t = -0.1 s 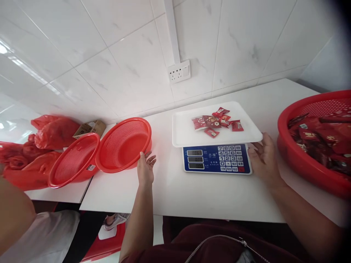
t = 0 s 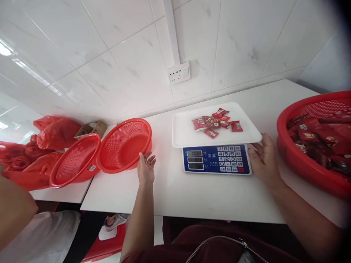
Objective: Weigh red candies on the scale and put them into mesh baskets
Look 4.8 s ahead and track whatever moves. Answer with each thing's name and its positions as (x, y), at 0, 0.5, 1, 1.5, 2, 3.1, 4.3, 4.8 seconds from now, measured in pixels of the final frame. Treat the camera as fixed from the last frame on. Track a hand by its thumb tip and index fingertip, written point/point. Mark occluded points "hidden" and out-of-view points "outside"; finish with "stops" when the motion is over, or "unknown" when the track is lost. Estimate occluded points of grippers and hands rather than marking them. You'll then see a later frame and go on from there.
red mesh basket: (124, 146) (138, 139) (137, 142) (137, 142) (137, 142) (137, 142) (136, 135) (128, 129)
bunch of red candies: (205, 123) (205, 123) (211, 123) (204, 121) (152, 124) (149, 136) stops
bunch of red candies: (225, 121) (225, 121) (225, 121) (225, 121) (225, 121) (230, 116) (130, 134) (130, 134)
left hand: (141, 152)/(147, 151) (162, 155)/(167, 163) (223, 139)/(215, 113) (211, 123)/(206, 119) (159, 123)/(153, 118) (231, 118)/(227, 116) (137, 151)/(137, 142) (107, 161)/(100, 153)
right hand: (247, 149)/(261, 132) (248, 149)/(261, 132) (249, 148)/(262, 132) (252, 147)/(259, 133) (255, 146)/(261, 133) (255, 145)/(258, 134) unknown

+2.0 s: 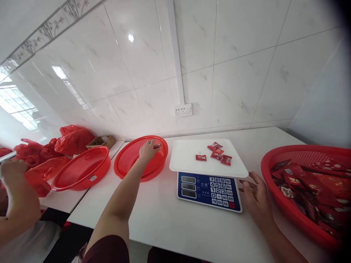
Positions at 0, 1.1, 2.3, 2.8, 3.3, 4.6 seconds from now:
red mesh basket: (139, 159) (139, 159) (140, 153) (135, 146) (137, 147) (112, 148)
red mesh basket: (82, 169) (82, 169) (82, 169) (83, 171) (137, 210) (137, 210)
bunch of red candies: (156, 146) (151, 156) stops
bunch of red candies: (218, 153) (222, 151) (136, 151) stops
left hand: (162, 146)/(158, 141) (224, 152)/(221, 150) (138, 168)/(140, 159) (109, 172)/(105, 163) (134, 167)/(137, 153) (117, 165)/(110, 157)

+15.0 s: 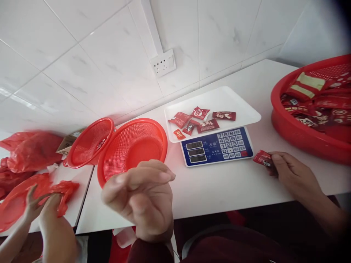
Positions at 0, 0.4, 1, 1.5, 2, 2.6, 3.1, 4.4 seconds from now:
small orange candy packet: (179, 134) (179, 134) (175, 128) (220, 177) (233, 191) (226, 187) (254, 177) (259, 174)
small dark red candy packet: (264, 159) (274, 158) (272, 158) (269, 160) (246, 169) (221, 177) (251, 167) (258, 165)
bunch of red candy packets: (183, 122) (183, 122) (183, 122) (183, 122) (183, 122) (183, 122) (183, 122) (152, 127)
left hand: (143, 193)/(141, 170) (178, 165)/(177, 157) (183, 133)/(185, 124) (220, 176)/(222, 173) (234, 186)/(231, 179) (226, 181)/(227, 170) (242, 193)/(238, 168) (156, 132)/(155, 122)
right hand: (273, 155)/(267, 159) (280, 154)/(274, 156) (280, 156)/(271, 155) (274, 158)/(269, 156) (249, 173)/(244, 167) (226, 190)/(216, 178) (256, 175)/(248, 166) (258, 169)/(250, 160)

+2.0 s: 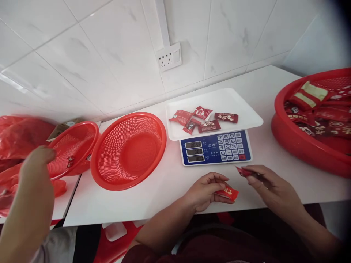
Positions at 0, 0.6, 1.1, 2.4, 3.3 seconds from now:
small orange candy packet: (229, 193) (223, 188) (250, 179) (254, 177) (254, 180)
small dark red candy packet: (243, 172) (219, 179) (245, 170) (248, 167) (249, 168)
bunch of red candy packets: (184, 120) (184, 120) (184, 120) (150, 124) (129, 135)
bunch of dark red candy packets: (212, 119) (212, 119) (212, 119) (212, 119) (220, 113)
left hand: (231, 187)/(228, 180) (223, 183)/(224, 171) (239, 196)/(236, 170) (156, 127)/(155, 117) (231, 117)/(217, 114)
right hand: (246, 175)/(241, 169) (222, 191)/(212, 179) (252, 178)/(245, 168) (255, 173)/(247, 163) (256, 174)/(248, 164)

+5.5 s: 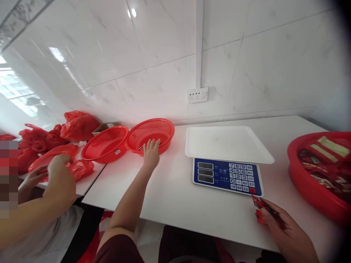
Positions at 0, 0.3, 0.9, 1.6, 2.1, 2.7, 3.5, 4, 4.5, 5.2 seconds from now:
small orange candy packet: (261, 217) (270, 218) (243, 147) (224, 150) stops
small dark red candy packet: (259, 203) (262, 193) (231, 131) stops
square red candy packet: hidden hidden hidden hidden hidden (250, 140) (232, 141) stops
red and white candy packet: hidden hidden hidden hidden hidden hidden hidden hidden outside (266, 142)
left hand: (155, 151)/(161, 142) (189, 155)/(191, 146) (231, 201)/(244, 204) (227, 194)/(236, 197) (225, 191)/(234, 195) (225, 192)/(235, 195) (229, 192)/(238, 195) (229, 192)/(238, 195) (229, 192)/(238, 194) (226, 194)/(236, 196)
right hand: (263, 209)/(262, 200) (272, 198)/(266, 195) (242, 136)/(244, 131) (328, 153)/(337, 135) unknown

